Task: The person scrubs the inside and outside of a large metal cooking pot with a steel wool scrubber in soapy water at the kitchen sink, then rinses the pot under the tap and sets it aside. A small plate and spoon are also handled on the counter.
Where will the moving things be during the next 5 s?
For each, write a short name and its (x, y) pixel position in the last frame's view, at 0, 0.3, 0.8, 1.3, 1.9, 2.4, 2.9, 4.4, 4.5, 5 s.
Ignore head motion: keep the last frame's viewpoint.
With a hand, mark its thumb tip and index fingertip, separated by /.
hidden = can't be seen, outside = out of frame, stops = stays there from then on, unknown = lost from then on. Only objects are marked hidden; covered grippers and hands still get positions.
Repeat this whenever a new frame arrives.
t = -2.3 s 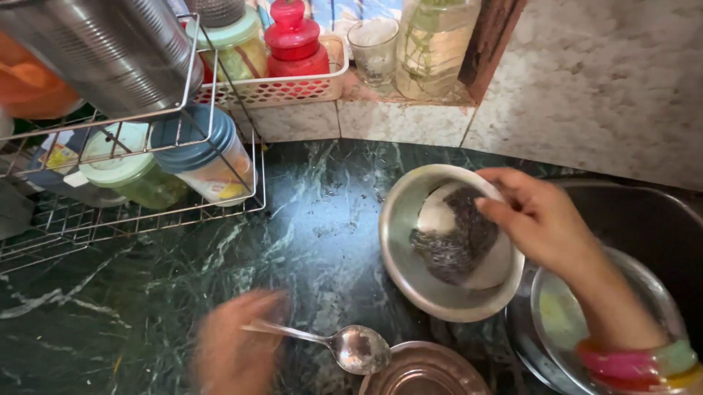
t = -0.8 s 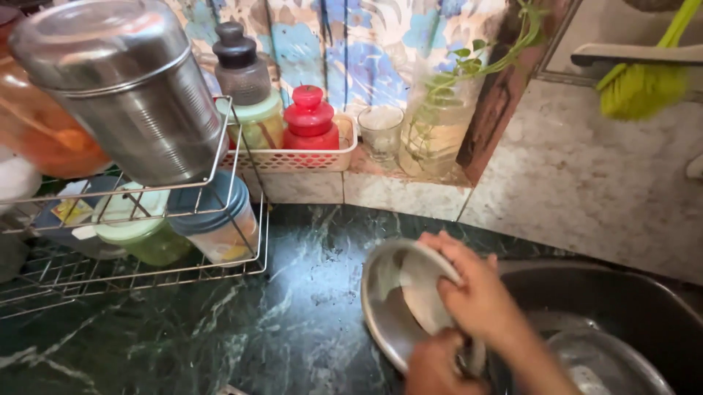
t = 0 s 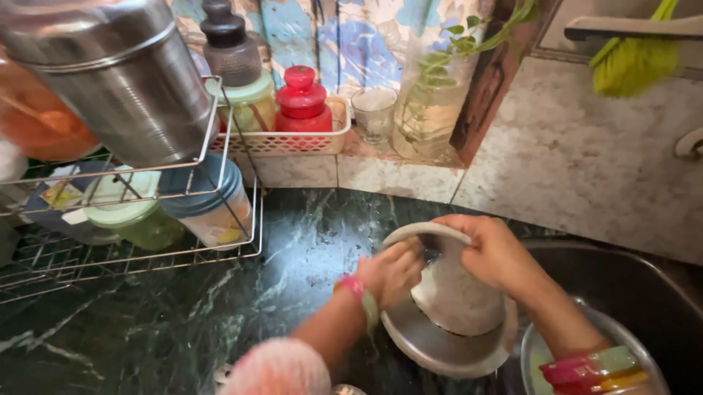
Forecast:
small steel pot: (448, 301) (444, 281) (472, 305) (674, 283) outside (620, 226) (665, 276) (423, 300) (417, 303) (414, 302)
steel wool scrubber: (424, 252) (401, 286) (644, 244) (644, 244) (644, 244) (644, 244) hidden (431, 298) (423, 293) (392, 239)
large aluminium pot: (593, 357) (593, 357) (593, 357) (593, 357) (593, 357) (593, 357) (593, 357) (593, 357) (593, 357) (584, 380)
left hand: (402, 276)/(419, 265) (421, 318)/(424, 315) (548, 286)/(585, 251) outside outside (665, 169)/outside outside (414, 303)/(423, 291) (412, 315)/(414, 297) (375, 359)/(382, 355)
right hand: (471, 255)/(434, 228) (486, 257)/(473, 225) (533, 293)/(521, 277) outside outside (695, 262)/(677, 252) outside (530, 309)/(507, 292) (585, 348)/(583, 334) outside

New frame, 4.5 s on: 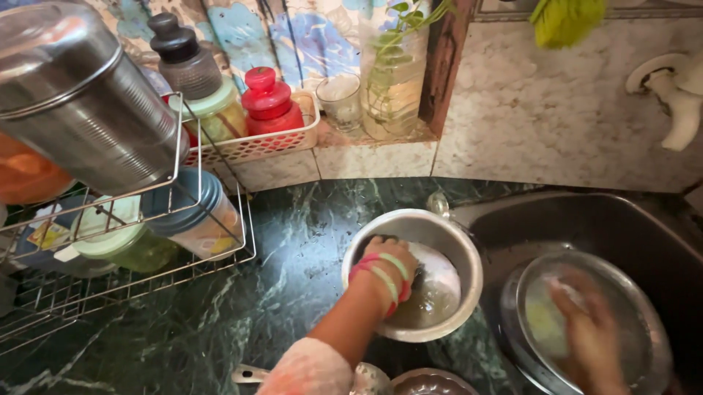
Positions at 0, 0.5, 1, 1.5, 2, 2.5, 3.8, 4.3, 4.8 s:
small steel pot: (413, 275) (408, 274) (381, 192) (344, 193) (351, 258) (346, 264) (283, 168) (408, 150) (496, 244)
steel wool scrubber: (406, 263) (358, 218) stops
large aluminium pot: (588, 327) (586, 320) (580, 244) (522, 251) (657, 259) (671, 241) (336, 235) (283, 216) (316, 251)
left hand: (409, 287)/(409, 270) (380, 332)/(386, 328) (345, 264)/(347, 260) (324, 281)/(325, 269) (343, 323)/(344, 310) (332, 331)/(337, 318) (304, 257)/(299, 237) (400, 239)/(402, 225) (320, 347)/(320, 324)
right hand: (573, 289)/(572, 277) (629, 364)/(637, 356) (625, 317)/(619, 311) (611, 282)/(604, 272) outside (677, 315)/(691, 309) (348, 264)/(355, 261) (467, 198)/(500, 155) (550, 238)/(557, 210)

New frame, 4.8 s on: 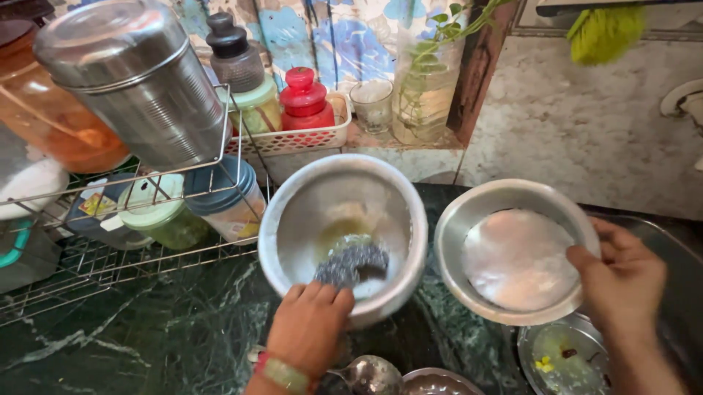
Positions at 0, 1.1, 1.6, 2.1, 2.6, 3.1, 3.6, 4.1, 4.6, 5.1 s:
small steel pot: (516, 251) (426, 264) (450, 260) (444, 261) (433, 256) (427, 231) (460, 254) (461, 255) (449, 243) (398, 226)
steel wool scrubber: (351, 264) (251, 346) (264, 210) (460, 308) (485, 304) (449, 257) (421, 221) (427, 280) (375, 232) (400, 230)
large aluminium pot: (343, 239) (188, 316) stops
left hand: (337, 333)/(340, 311) (236, 376)/(249, 344) (266, 254)/(265, 218) (439, 344)/(445, 293) (484, 327)/(484, 289) (445, 302)/(454, 284) (417, 237)/(429, 232) (421, 291)/(435, 278) (372, 229)/(372, 216) (430, 281)/(412, 221)
right hand: (572, 248)/(580, 222) (461, 234)/(452, 205) (486, 235)/(466, 203) (478, 239)/(454, 207) (470, 235)/(443, 206) (468, 231)/(458, 190) (498, 223)/(467, 193) (502, 236)/(496, 195) (443, 271)/(455, 262) (433, 194)/(412, 215)

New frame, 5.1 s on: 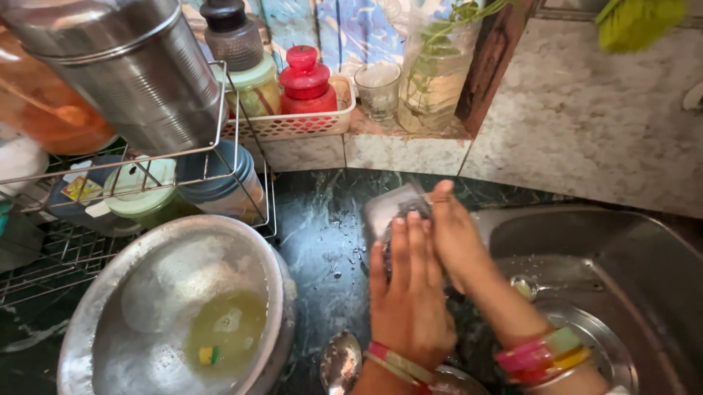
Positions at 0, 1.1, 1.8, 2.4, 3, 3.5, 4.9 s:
small steel pot: (401, 219) (421, 267) (412, 278) (441, 242) (450, 274) (471, 263) (454, 244)
steel wool scrubber: (404, 225) (403, 202) (420, 233) (438, 265) (412, 217) (423, 256) hidden
left hand: (435, 282)/(418, 217) (426, 233)/(399, 194) (414, 206)/(408, 214) (456, 329)/(457, 270) (424, 213)/(423, 203) (434, 277)/(430, 245) (496, 272)/(506, 237)
right hand: (440, 187)/(416, 208) (463, 244)/(444, 272) (445, 303)/(431, 297) (496, 243)/(455, 231) (506, 240)/(486, 245) (534, 230)/(514, 231) (520, 215)/(504, 221)

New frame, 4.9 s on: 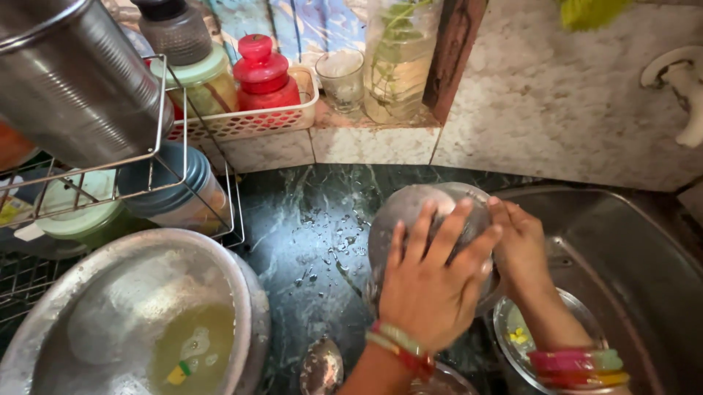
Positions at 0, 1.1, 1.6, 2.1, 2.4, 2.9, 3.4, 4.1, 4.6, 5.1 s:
small steel pot: (431, 236) (444, 247) (436, 252) (447, 258) (431, 271) (421, 251) (422, 245) (427, 242) (403, 218) (403, 218)
steel wool scrubber: hidden hidden hidden hidden (310, 178) (449, 294) (454, 256) (450, 288) (434, 317) (420, 344)
small fluted steel plate: (448, 382) (448, 382) (448, 382) (448, 382) (448, 382) (448, 382) (448, 382) (448, 382) outside (416, 342)
left hand: (472, 266)/(480, 228) (422, 245)/(414, 206) (400, 216)/(401, 194) (415, 205)/(412, 196) (327, 188)/(319, 180) (458, 306)/(450, 282) (467, 281)/(483, 259) (446, 298)/(461, 267) outside/(434, 376) (422, 359)/(428, 331)
right hand: (494, 201)/(478, 208) (497, 200)/(480, 208) (491, 203)/(475, 210) (489, 209)/(471, 219) (457, 245)/(446, 235) (452, 228)/(433, 207) (433, 215)/(420, 191) (467, 213)/(462, 193) (455, 332)/(450, 331) (454, 318)/(454, 297)

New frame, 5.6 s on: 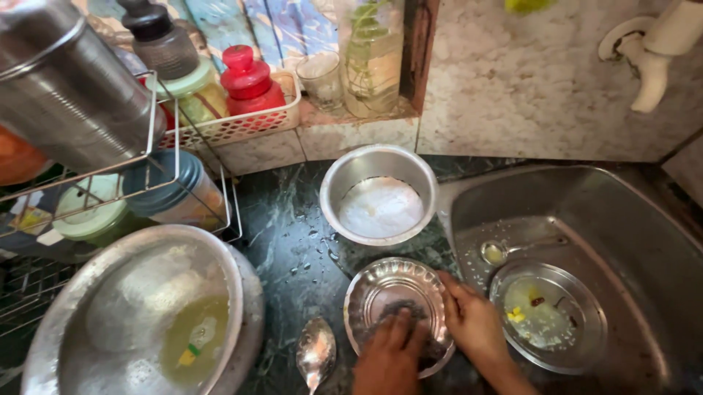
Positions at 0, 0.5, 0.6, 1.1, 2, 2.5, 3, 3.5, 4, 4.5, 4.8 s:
steel wool scrubber: (406, 320) (390, 329) (391, 299) (396, 288) (385, 304) (394, 299) (384, 280) (430, 339) (415, 328) (402, 319) (384, 300)
small fluted steel plate: (400, 316) (398, 322) (400, 322) (403, 322) (400, 322) (403, 326) (402, 325) (393, 325) (419, 345) (432, 331) (375, 260)
left hand: (414, 342)/(420, 310) (392, 331)/(404, 322) (386, 307)/(396, 298) (392, 296)/(401, 287) (382, 307)/(395, 295) (386, 308)/(392, 299) (394, 306)/(395, 291) (407, 358)/(418, 327) (420, 311)/(390, 267) (397, 291)/(387, 269) (385, 307)/(374, 288)
right hand: (445, 290)/(442, 271) (441, 288)/(438, 274) (439, 290)/(436, 275) (444, 287)/(437, 274) (441, 289)/(432, 276) (441, 292)/(429, 278) (441, 289)/(430, 278) (450, 282)/(437, 280) (454, 292)/(442, 299) (454, 314)/(453, 305) (428, 270)/(408, 258)

